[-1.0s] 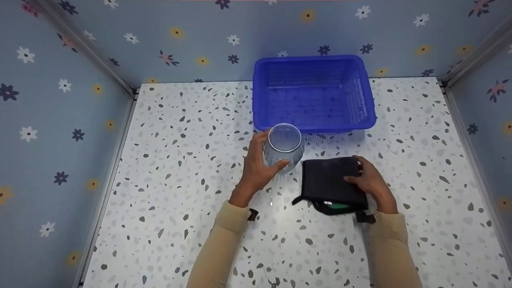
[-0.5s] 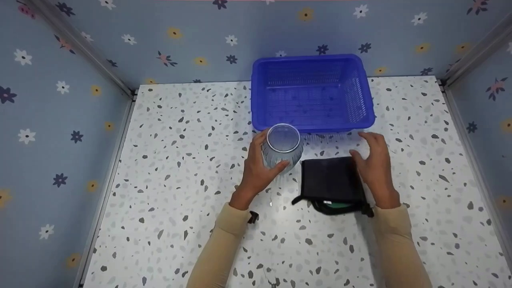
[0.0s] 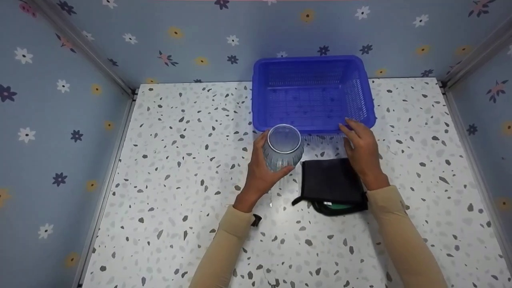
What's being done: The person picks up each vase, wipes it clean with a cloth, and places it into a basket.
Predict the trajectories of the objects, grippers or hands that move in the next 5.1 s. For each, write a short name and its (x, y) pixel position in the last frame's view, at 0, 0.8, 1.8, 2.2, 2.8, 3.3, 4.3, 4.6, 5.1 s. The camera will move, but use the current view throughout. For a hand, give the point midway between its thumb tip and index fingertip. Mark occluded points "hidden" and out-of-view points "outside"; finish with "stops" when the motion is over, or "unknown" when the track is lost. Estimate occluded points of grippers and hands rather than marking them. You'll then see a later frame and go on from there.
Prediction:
clear ribbed glass vase: (283, 148) (283, 148) (279, 133) (279, 115) (295, 98) (302, 102) (298, 108) (300, 112) (296, 114)
left hand: (275, 146) (278, 146) (272, 131) (273, 114) (288, 96) (301, 99) (311, 102) (316, 103) (314, 108)

